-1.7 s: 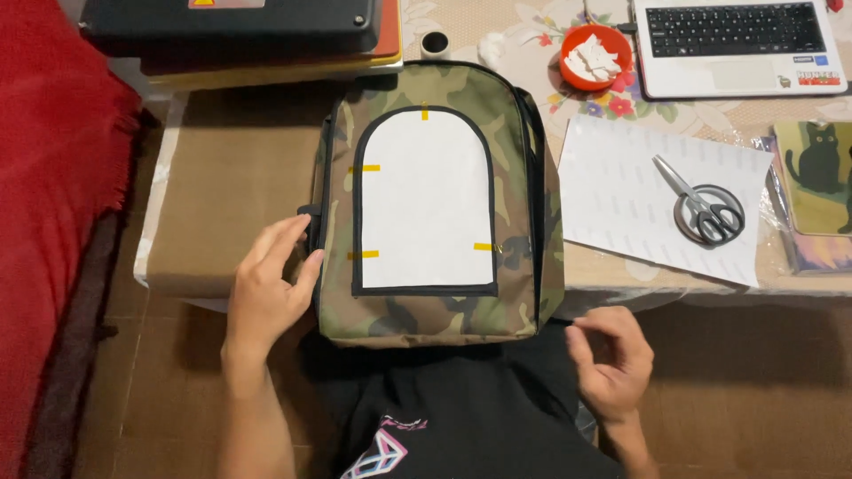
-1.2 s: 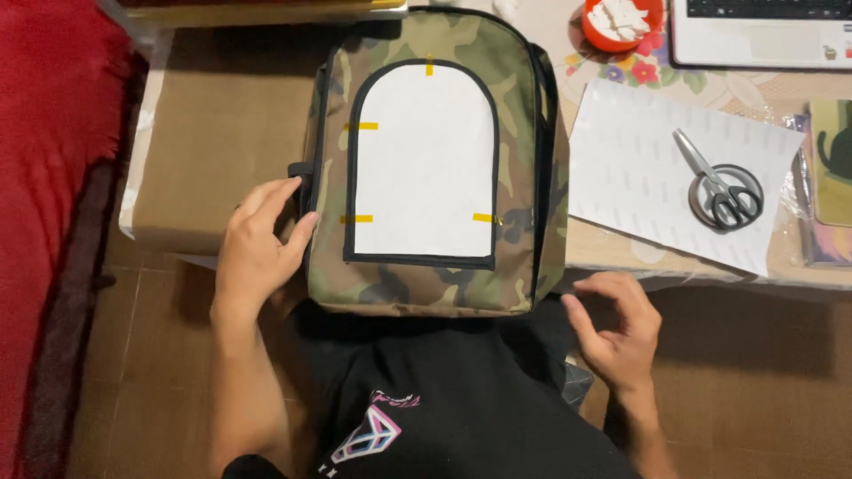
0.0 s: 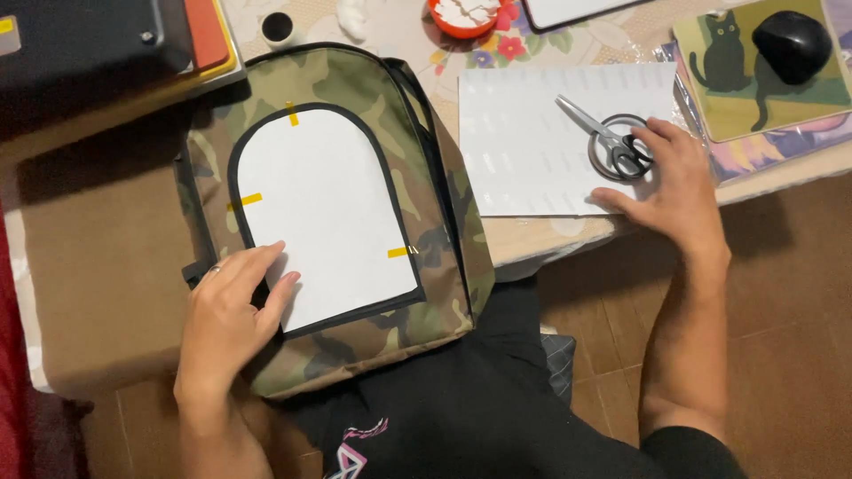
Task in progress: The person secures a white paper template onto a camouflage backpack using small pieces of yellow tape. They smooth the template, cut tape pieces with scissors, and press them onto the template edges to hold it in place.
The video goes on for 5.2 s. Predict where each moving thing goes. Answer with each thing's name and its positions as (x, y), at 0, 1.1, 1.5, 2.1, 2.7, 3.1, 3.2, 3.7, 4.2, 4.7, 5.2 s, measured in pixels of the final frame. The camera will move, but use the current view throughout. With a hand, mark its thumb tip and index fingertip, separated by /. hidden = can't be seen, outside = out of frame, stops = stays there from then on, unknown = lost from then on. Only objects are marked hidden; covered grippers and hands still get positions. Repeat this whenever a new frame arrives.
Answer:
roll of amber tape: (623, 148) (608, 147) (631, 137) (278, 255) (209, 257) (245, 267) (270, 269) (261, 255) (227, 256) (258, 282) (237, 272)
left hand: (292, 279)/(281, 249) (310, 276)/(299, 248) (321, 274)/(309, 241) (293, 293)/(314, 268) (277, 280)/(277, 263) (334, 284)/(279, 235) (345, 297)/(276, 225) (330, 271)/(314, 234) (325, 282)/(306, 253) (363, 329)/(316, 284) (318, 299)/(300, 259)
right hand: (602, 190)/(638, 130) (537, 175)/(589, 115) (603, 157)/(652, 111) (318, 315)/(273, 187) (275, 303)/(275, 267) (295, 327)/(251, 251) (293, 279)/(247, 248) (293, 342)/(228, 210) (271, 351)/(232, 251) (305, 353)/(227, 214) (291, 335)/(236, 230)

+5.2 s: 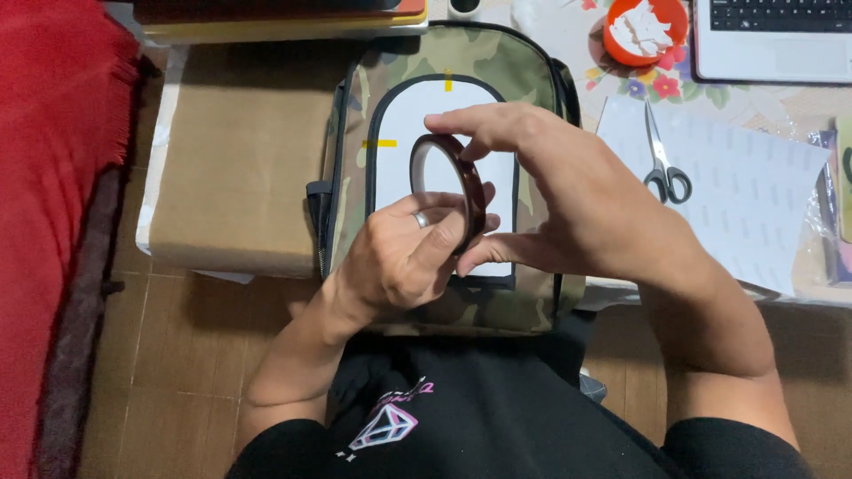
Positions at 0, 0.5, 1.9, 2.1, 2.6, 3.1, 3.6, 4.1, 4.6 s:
roll of amber tape: (446, 193) (426, 166) (443, 229) (441, 231) (449, 235) (451, 236) (451, 236) (449, 238) (446, 244)
left hand: (478, 246)/(480, 204) (458, 218)/(446, 152) (416, 231)/(442, 237) (419, 233)/(442, 240) (429, 231)/(453, 240) (434, 232)/(455, 243) (434, 231)/(454, 245) (432, 233)/(453, 244) (425, 228)/(449, 241)
right hand: (458, 267)/(464, 156) (461, 233)/(454, 217) (463, 257)/(500, 231) (468, 255)/(476, 229) (472, 245)/(518, 243) (470, 246)/(515, 245) (469, 248)/(514, 247) (466, 249)/(513, 249) (497, 264)/(468, 239)

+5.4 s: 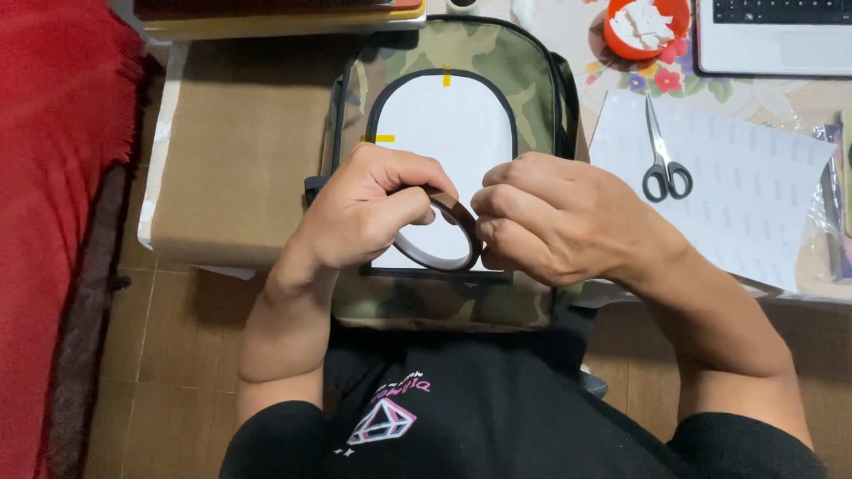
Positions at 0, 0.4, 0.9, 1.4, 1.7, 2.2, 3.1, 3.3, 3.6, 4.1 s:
roll of amber tape: (434, 229) (433, 209) (429, 185) (446, 187) (448, 195) (435, 151) (465, 172) (471, 185) (471, 183) (453, 182)
left hand: (423, 209)/(456, 216) (420, 182)/(445, 192) (420, 163)/(443, 140) (429, 166)/(456, 153) (430, 164)/(457, 159) (469, 178)/(430, 115) (463, 159)/(472, 145) (463, 164)/(476, 152) (459, 166)/(470, 151) (462, 170)/(465, 138)
right hand: (482, 241)/(498, 226) (481, 216)/(516, 220) (479, 199)/(472, 164) (515, 157)/(488, 137) (499, 169)/(491, 170) (479, 147)/(482, 145) (490, 170)/(492, 110) (495, 152)/(479, 134) (494, 146)/(476, 131) (645, 185)/(662, 165)

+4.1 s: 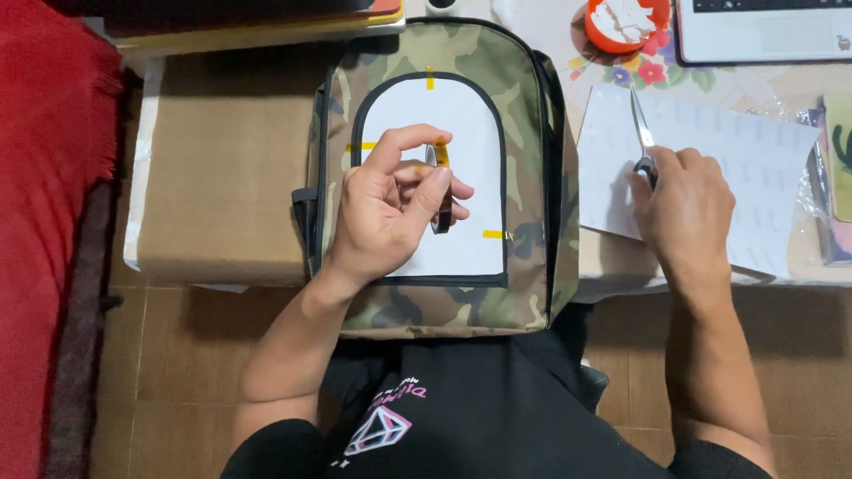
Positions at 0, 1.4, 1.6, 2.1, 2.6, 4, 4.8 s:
black-handled scissors: (648, 149) (626, 169) (585, 184) (573, 176) (556, 176) (610, 166) (693, 170)
roll of amber tape: (439, 189) (461, 163) (474, 166) (477, 170) (486, 174) (482, 166) (501, 186)
left hand: (447, 176)/(449, 144) (476, 162)/(481, 127) (486, 170)/(497, 133) (480, 177)/(499, 140) (500, 182)/(513, 147) (492, 179)/(507, 111) (504, 192)/(515, 104)
right hand: (633, 178)/(649, 157) (636, 217)/(640, 159) (609, 227)/(600, 171) (597, 212)/(587, 164) (574, 210)/(566, 163) (631, 200)/(628, 155) (640, 187)/(651, 177)

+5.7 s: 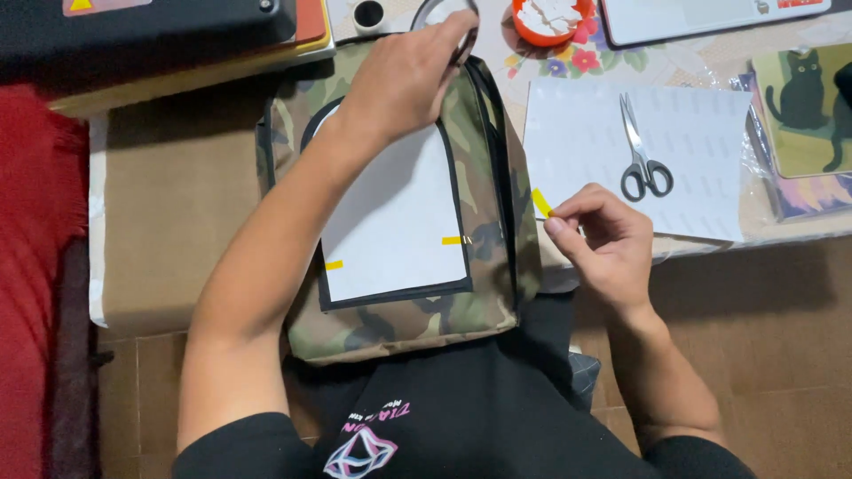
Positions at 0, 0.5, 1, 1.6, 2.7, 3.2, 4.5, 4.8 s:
roll of amber tape: (445, 29) (540, 72) (535, 76) stops
small piece of yellow tape: (541, 202) (541, 209) (477, 171) (429, 170) (433, 161) (437, 162) (446, 163) (446, 163)
left hand: (438, 80)/(468, 33) (525, 72)/(545, 71) (448, 138)/(453, 130) (421, 168)/(422, 155) (420, 172)/(435, 159) (408, 177)/(429, 169) (422, 175)/(438, 168) (420, 176)/(439, 163)
right hand: (550, 218)/(556, 217) (546, 223)/(549, 222) (488, 175)/(510, 179) (432, 165)/(458, 171) (444, 159)/(459, 162) (441, 160)/(469, 158) (470, 168)/(471, 169) (466, 176)/(459, 172)

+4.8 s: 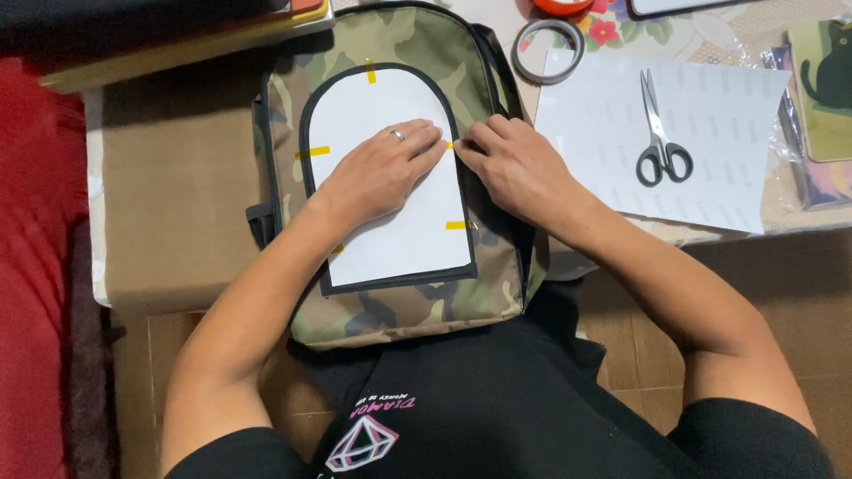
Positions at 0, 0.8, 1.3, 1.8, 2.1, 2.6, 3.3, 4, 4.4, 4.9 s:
roll of amber tape: (547, 51) (547, 51) (547, 51) (547, 51) (547, 51) (547, 51) (547, 51) (546, 49) (541, 81) (492, 120)
left hand: (423, 158)/(443, 145) (423, 155)/(440, 146) (422, 152)/(440, 144) (422, 157)/(448, 139) (420, 157)/(446, 140) (421, 156)/(448, 137) (405, 162)/(433, 141) (403, 135)/(432, 123) (479, 129)/(491, 83) (506, 189)/(504, 173)
right hand: (471, 159)/(464, 155) (475, 158)/(463, 152) (479, 151)/(466, 148) (479, 155)/(463, 150) (472, 161)/(467, 156) (481, 157)/(466, 150) (545, 147)/(514, 119) (565, 87)/(557, 72) (574, 85)/(572, 82) (517, 186)/(576, 140)

